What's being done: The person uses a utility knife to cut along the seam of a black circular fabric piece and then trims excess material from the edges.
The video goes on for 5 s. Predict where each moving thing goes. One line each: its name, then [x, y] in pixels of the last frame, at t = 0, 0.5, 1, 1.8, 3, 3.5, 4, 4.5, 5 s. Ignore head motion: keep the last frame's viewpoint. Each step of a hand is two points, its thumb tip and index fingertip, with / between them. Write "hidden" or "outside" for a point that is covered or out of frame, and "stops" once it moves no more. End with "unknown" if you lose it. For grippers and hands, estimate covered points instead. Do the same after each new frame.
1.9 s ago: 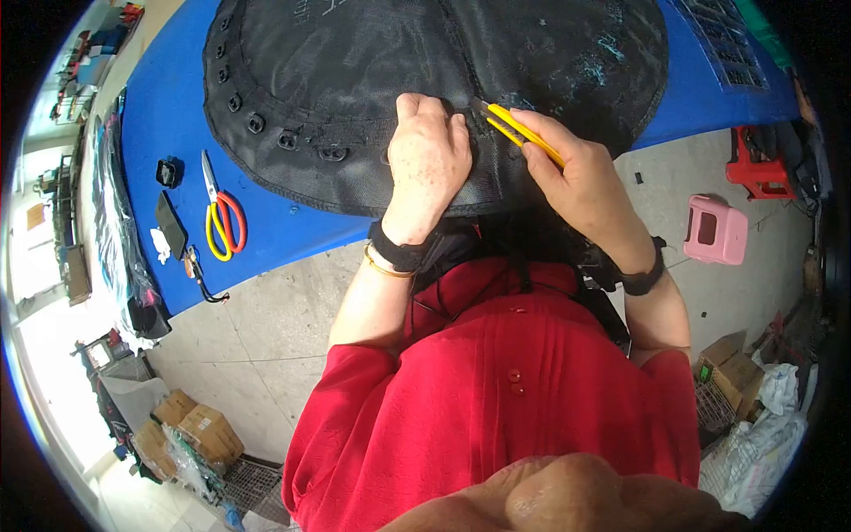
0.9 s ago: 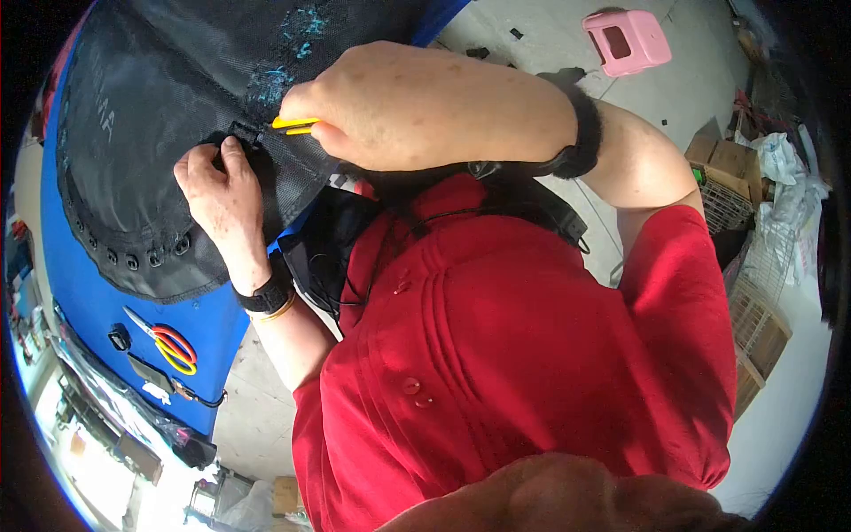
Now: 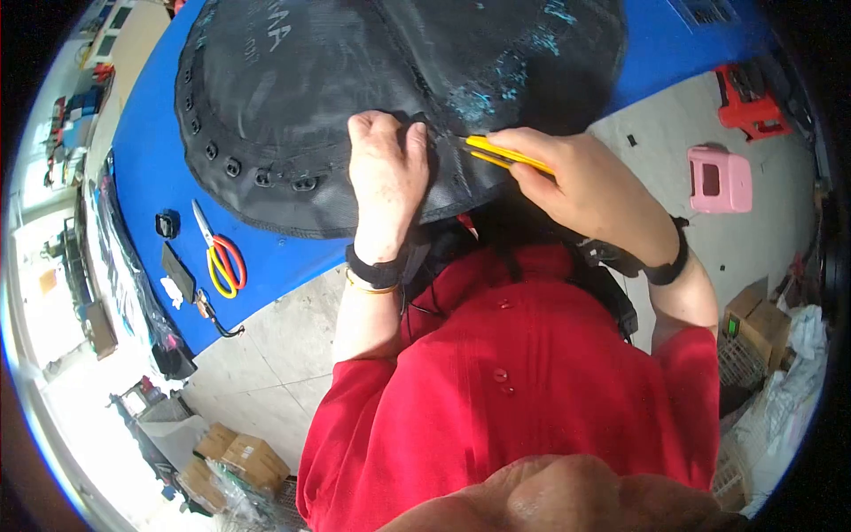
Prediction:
yellow utility knife: [505, 154] [481, 130] [480, 138] [496, 155] [470, 129] [496, 155] [503, 166] [501, 158] [497, 154]
right hand: [519, 169]/[500, 142] [491, 150]/[474, 117] [496, 159]/[476, 131] [512, 173]/[486, 139] [485, 146]/[465, 114] [513, 180]/[507, 161] [517, 191]/[514, 174] [518, 183]/[518, 170] [515, 181]/[516, 167]

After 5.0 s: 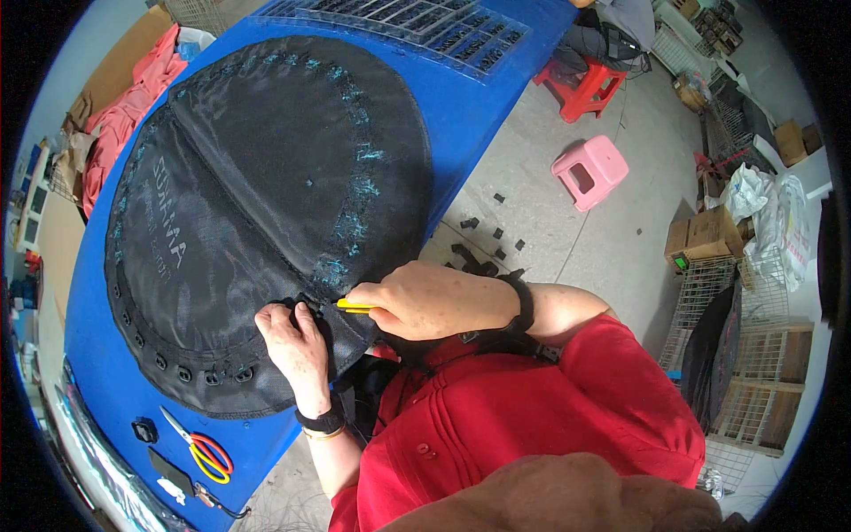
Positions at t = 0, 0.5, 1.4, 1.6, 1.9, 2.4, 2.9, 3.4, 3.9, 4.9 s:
yellow utility knife: [355, 306] [358, 305] [334, 290] [329, 292] [328, 292] [349, 307] [356, 311] [351, 220] [355, 197] [352, 193]
left hand: [300, 305]/[289, 310] [299, 305]/[289, 310] [299, 307]/[289, 311] [298, 307]/[289, 310] [297, 306]/[288, 309] [296, 308]/[287, 310] [299, 319]/[283, 314] [340, 330]/[299, 311] [337, 335]/[291, 316] [330, 333]/[290, 316]
right hand: [375, 318]/[373, 307] [378, 317]/[371, 305] [348, 298]/[325, 276] [344, 299]/[322, 280] [340, 298]/[319, 281] [361, 312]/[342, 297] [369, 314]/[347, 301] [366, 230]/[350, 206] [364, 199]/[353, 183] [363, 198]/[349, 186]

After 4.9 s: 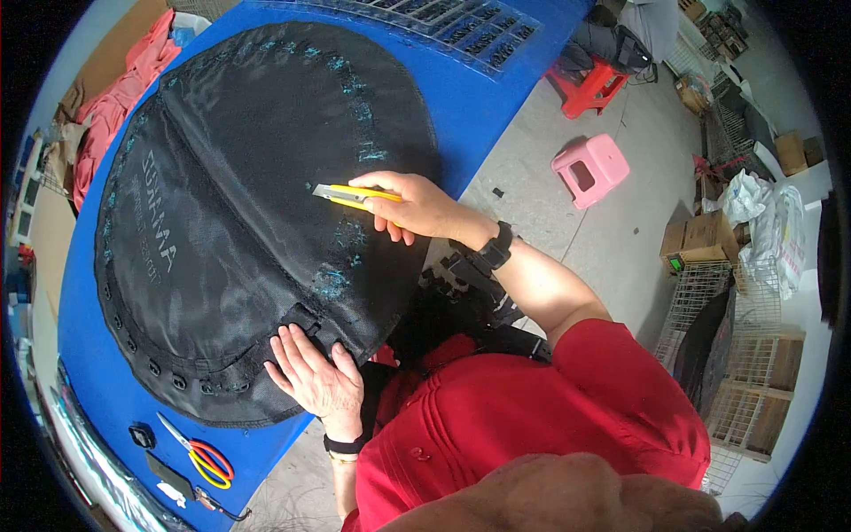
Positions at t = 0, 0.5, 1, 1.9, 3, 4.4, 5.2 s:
left hand: [333, 344]/[290, 326] [333, 343]/[290, 326] [333, 344]/[290, 326] [336, 345]/[296, 321] [265, 372]/[234, 368] [314, 353]/[269, 335] [316, 357]/[274, 336]

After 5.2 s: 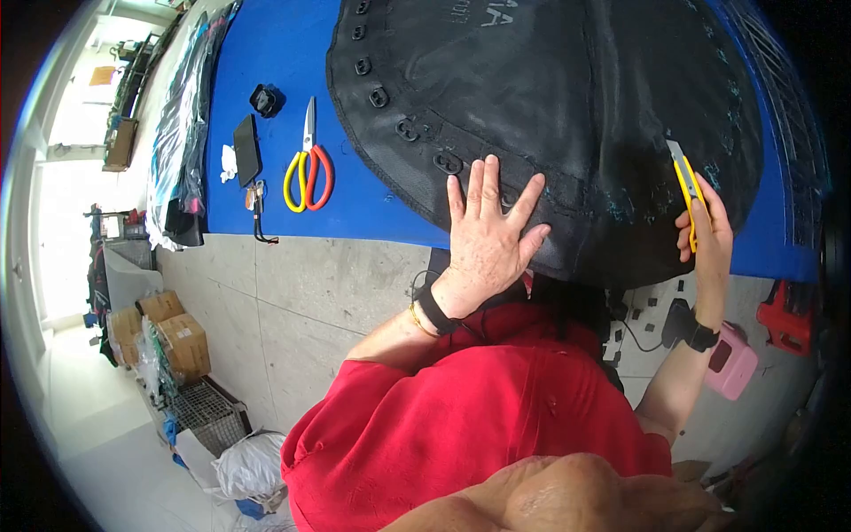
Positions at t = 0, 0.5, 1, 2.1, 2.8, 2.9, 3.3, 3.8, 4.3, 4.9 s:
yellow utility knife: [687, 185] [689, 186] [688, 185] [688, 183] [688, 189] [688, 188] [689, 189] [690, 194] [627, 229] [619, 231]
left hand: [543, 229]/[541, 176] [533, 229]/[519, 170] [470, 169]/[434, 129] [471, 168]/[427, 128] [471, 167]/[432, 127] [495, 176]/[474, 138] [585, 195]/[579, 168] [572, 188]/[558, 183] stops
right hand: [696, 199]/[693, 176] [697, 198]/[694, 176] [697, 198]/[695, 175] [697, 197]/[695, 176] [696, 199]/[695, 177] [696, 200]/[695, 178] [697, 200]/[695, 177] [697, 208]/[695, 183] [628, 248]/[637, 215] [619, 246]/[626, 214]

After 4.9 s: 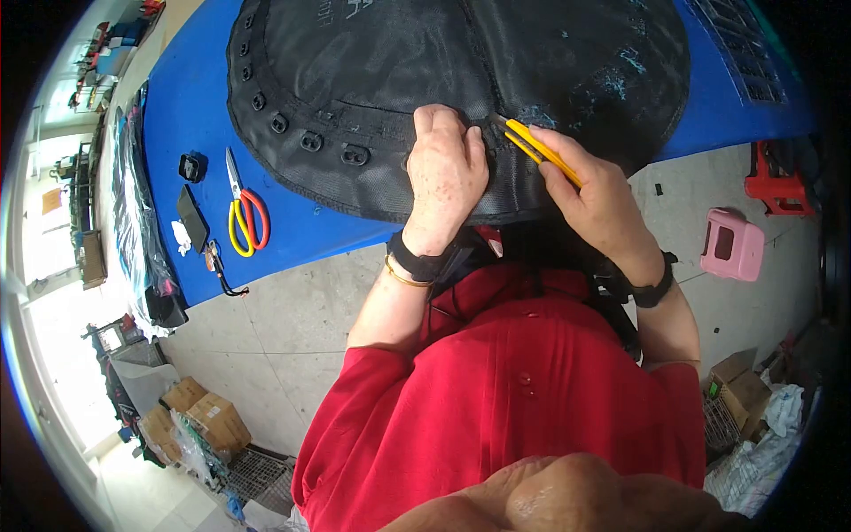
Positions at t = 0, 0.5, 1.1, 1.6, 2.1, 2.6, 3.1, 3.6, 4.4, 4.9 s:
yellow utility knife: [539, 149] [553, 173] [554, 167] [540, 151] [555, 175] [551, 184] [548, 190] [549, 192] [549, 167] [538, 154]
right hand: [546, 164]/[538, 129] [561, 190]/[551, 154] [561, 183]/[553, 147] [547, 168]/[540, 131] [561, 189]/[551, 157] [558, 199]/[551, 169] [556, 207]/[549, 175] [550, 208]/[547, 173] [557, 184]/[556, 149] [541, 170]/[536, 137]

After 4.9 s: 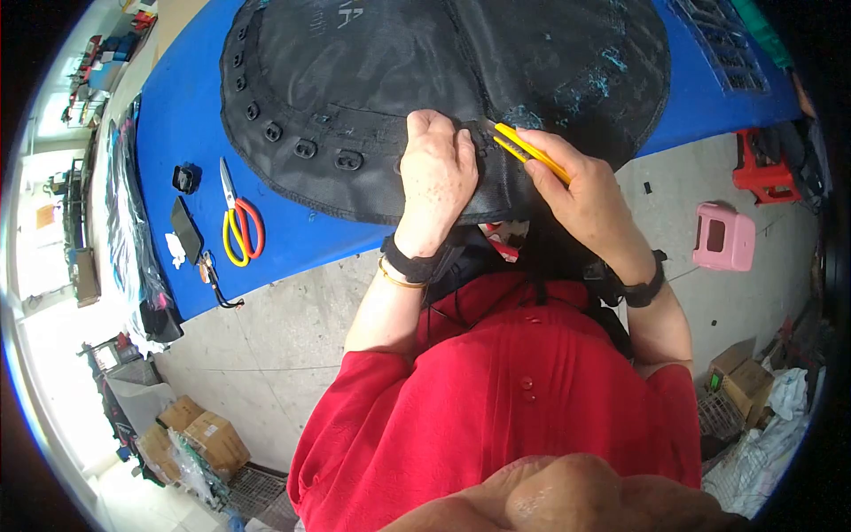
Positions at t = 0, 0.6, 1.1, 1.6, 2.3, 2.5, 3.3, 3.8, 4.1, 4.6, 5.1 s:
yellow utility knife: [528, 149] [542, 173] [547, 163] [529, 140] [540, 157] [543, 165] [530, 138] [530, 140] [533, 150] [541, 169] [532, 142]
right hand: [531, 164]/[525, 133] [549, 188]/[540, 156] [551, 175]/[543, 144] [535, 153]/[529, 124] [551, 169]/[540, 149] [553, 175]/[543, 155] [540, 149]/[529, 125] [536, 150]/[525, 130] [541, 162]/[529, 142] [552, 180]/[537, 161] [543, 152]/[530, 131]

